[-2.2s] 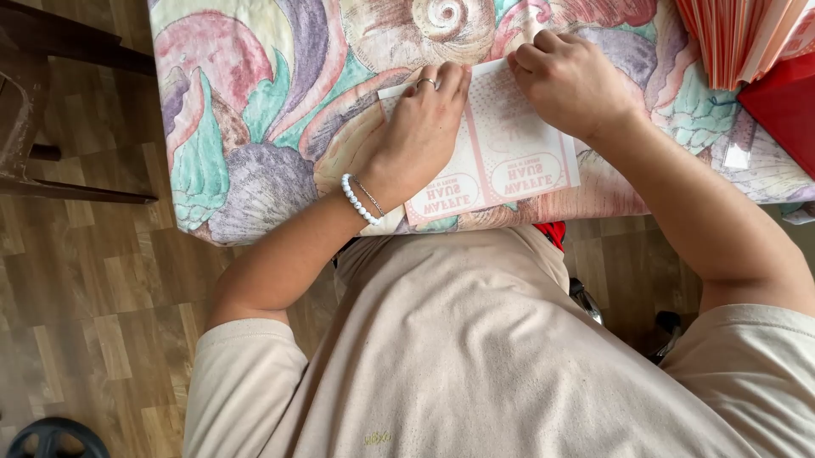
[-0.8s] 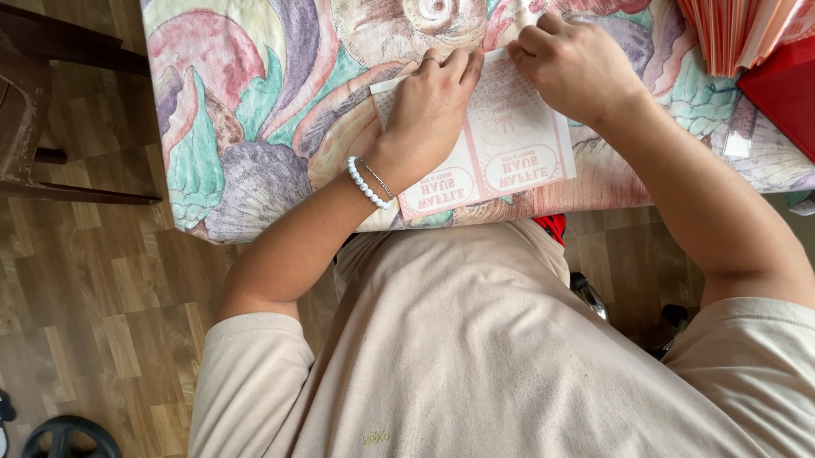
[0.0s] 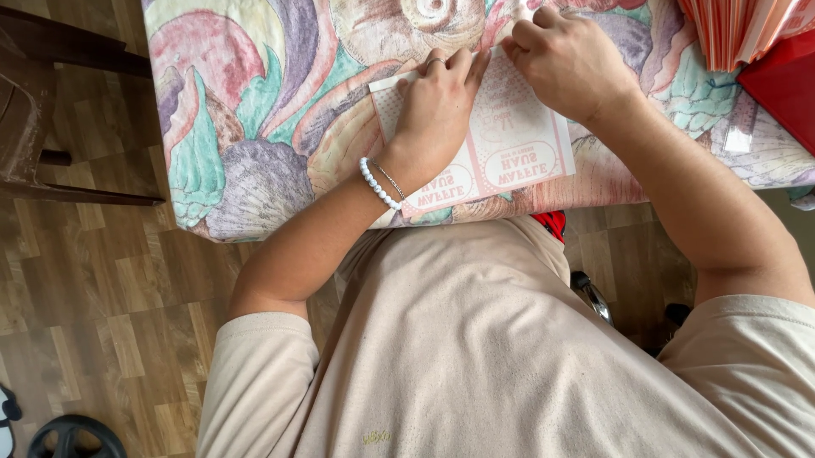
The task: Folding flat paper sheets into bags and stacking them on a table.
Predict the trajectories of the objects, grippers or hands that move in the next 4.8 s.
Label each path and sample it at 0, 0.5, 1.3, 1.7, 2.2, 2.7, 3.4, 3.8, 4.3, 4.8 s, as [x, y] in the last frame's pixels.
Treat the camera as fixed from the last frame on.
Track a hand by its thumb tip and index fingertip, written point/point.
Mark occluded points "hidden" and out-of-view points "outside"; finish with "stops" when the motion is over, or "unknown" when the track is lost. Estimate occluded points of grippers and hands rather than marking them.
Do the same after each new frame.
Waffle Haus printed paper bag sheet: [474, 127] [476, 126] [479, 108] [485, 51] [460, 95] [474, 104] [466, 157] [443, 168] [413, 149] [400, 163]
left hand: [457, 96]/[486, 51] [445, 91]/[483, 49] [455, 57]/[448, 58] [398, 91]/[390, 77] [352, 126]/[354, 167] [355, 126]/[392, 121] [374, 131]/[389, 142] [375, 126]/[352, 170] [337, 80]/[344, 90] [324, 91]/[333, 92]
right hand: [509, 43]/[519, 31] [571, 42]/[533, 36] [653, 86]/[697, 38] [518, 84]/outside [499, 103]/[545, 41] [502, 102]/[540, 68] [491, 137]/[531, 93] [366, 95]/[359, 55] [337, 75]/[340, 68] [324, 91]/[320, 92]

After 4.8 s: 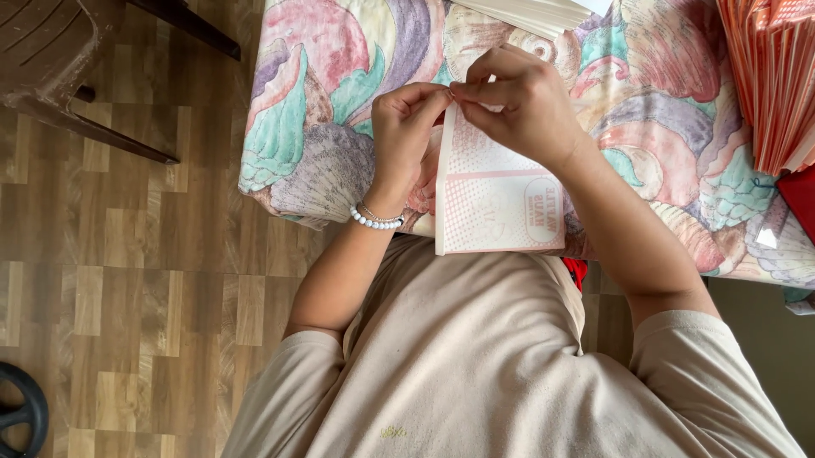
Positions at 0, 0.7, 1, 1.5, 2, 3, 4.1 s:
Waffle Haus printed paper bag sheet: [500, 174] [502, 180] [512, 186] [517, 190] [527, 187] [547, 194] [525, 178]
left hand: [450, 93]/[456, 96] [464, 114]/[464, 105] [469, 127]/[466, 118] [475, 131]/[476, 126] [496, 141]/[503, 128] [504, 137]/[505, 143] [459, 117]/[460, 123]
right hand: [455, 92]/[451, 93] [495, 117]/[487, 97] [500, 121]/[495, 113] [505, 126]/[501, 109] [539, 140]/[540, 115] [587, 128]/[583, 134] [717, 113]/[711, 118]

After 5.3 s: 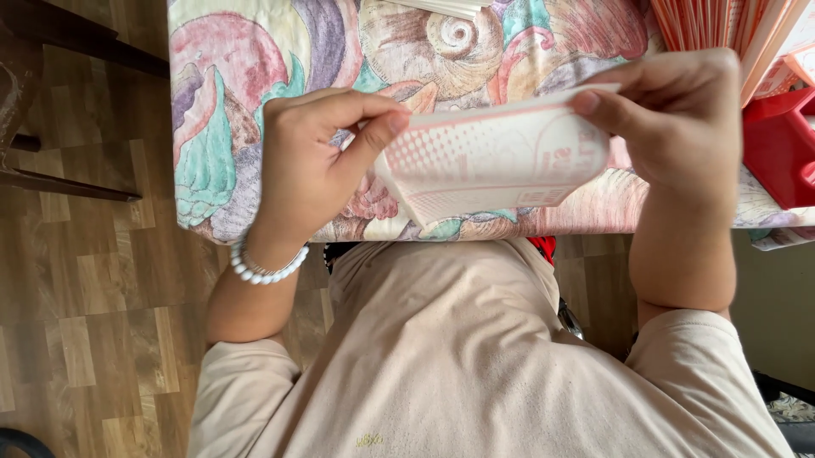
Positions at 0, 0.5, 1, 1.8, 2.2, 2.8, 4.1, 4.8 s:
Waffle Haus printed paper bag sheet: [490, 159] [475, 160] [472, 157] [472, 159] [473, 159] [473, 159] [499, 123] [532, 125]
left hand: [404, 112]/[401, 119] [416, 76]/[419, 76] [410, 69]/[432, 78] [423, 99]/[444, 78] [434, 109]/[429, 107] [444, 100]/[462, 75] [460, 105]/[414, 9] [437, 143]/[435, 126]
right hand: [576, 99]/[580, 85] [535, 62]/[532, 57] [495, 65]/[481, 64] [484, 80]/[485, 87] [481, 87]/[463, 80] [489, 80]/[497, 87] [532, 124]/[540, 113] [562, 126]/[586, 124]

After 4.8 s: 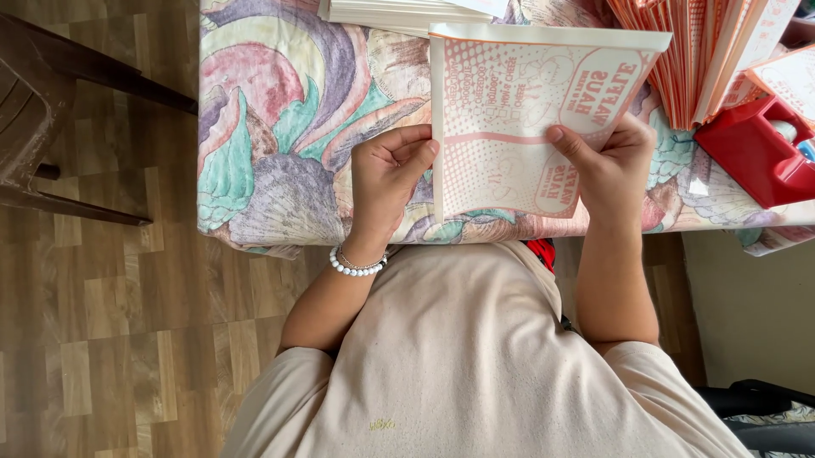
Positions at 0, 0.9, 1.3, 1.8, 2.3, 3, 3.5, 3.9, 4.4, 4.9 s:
Waffle Haus printed paper bag sheet: [522, 125] [498, 204] [494, 165] [504, 177] [489, 182] [437, 209] [465, 197] [475, 192] [490, 202] [481, 118]
left hand: [438, 142]/[435, 127] [440, 138]/[448, 146] [435, 103]/[435, 42] [457, 155]/[457, 137] [448, 142]/[453, 106] [457, 150]/[420, 32] [457, 143]/[415, 48] [442, 158]/[387, 74] [442, 152]/[453, 145] [419, 124]/[420, 112]
right hand: [549, 125]/[570, 123] [643, 188]/[633, 74] [497, 155]/[517, 61] [544, 148]/[562, 97] [531, 185]/[550, 153] [518, 267]/[510, 230] [523, 234]/[533, 213] [545, 177]/[566, 126] [542, 149]/[564, 95] [438, 145]/[439, 136]

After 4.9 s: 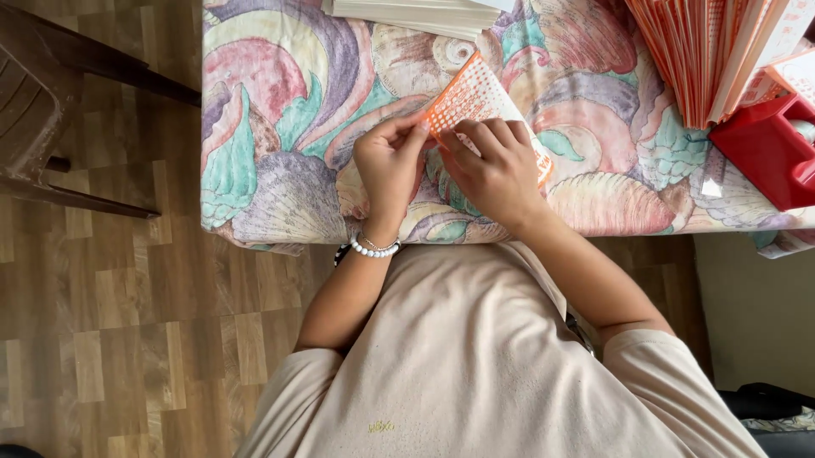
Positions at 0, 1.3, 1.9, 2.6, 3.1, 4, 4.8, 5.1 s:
Waffle Haus printed paper bag sheet: [486, 117] [495, 136] [495, 136] [492, 135] [492, 132] [495, 135] outside outside
small pile of folded orange paper bags: [792, 76] [792, 76] [792, 76] [792, 76] [792, 76] [792, 76] [792, 76] outside
left hand: [423, 123]/[424, 110] [438, 179]/[445, 136] [440, 184]/[446, 135] [447, 178]/[447, 132] [449, 182]/[448, 133] [445, 178]/[447, 131] [441, 154]/[417, 89] [445, 152]/[421, 93]
right hand: [443, 144]/[444, 135] [477, 172]/[470, 177] [471, 166]/[469, 174] [539, 111]/[536, 108] [489, 162]/[472, 164] [542, 101]/[551, 92] outside outside

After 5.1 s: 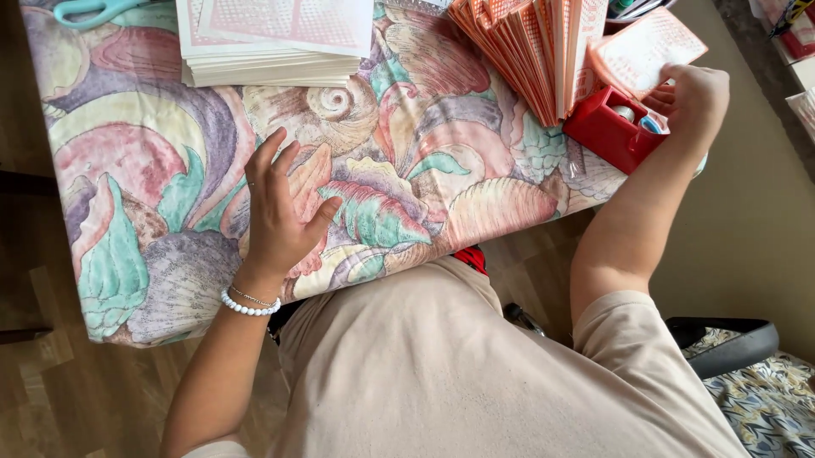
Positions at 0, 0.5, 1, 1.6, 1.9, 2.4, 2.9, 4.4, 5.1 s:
Waffle Haus printed paper bag sheet: [647, 51] [718, 22] hidden hidden hidden hidden hidden hidden hidden
small pile of folded orange paper bags: [643, 66] [718, 35] [588, 33] stops
bunch of flat printed paper sheets: [278, 23] [278, 23] [278, 23] outside outside outside outside outside [350, 145]
left hand: [339, 197]/[300, 148] [336, 193]/[298, 143] [330, 187]/[292, 139] [294, 177]/[262, 135] [267, 126]/[255, 106] [254, 32]/[251, 67] [270, 36]/[256, 33] [289, 31]/[279, 15] [271, 153]/[252, 117]
right hand: [659, 74]/[664, 80] [707, 26]/outside [612, 30]/outside [294, 56]/[274, 40] [296, 10]/[300, 4] [307, 4]/outside [302, 27]/[294, 5] [298, 98]/[287, 87] [416, 141]/[431, 148]

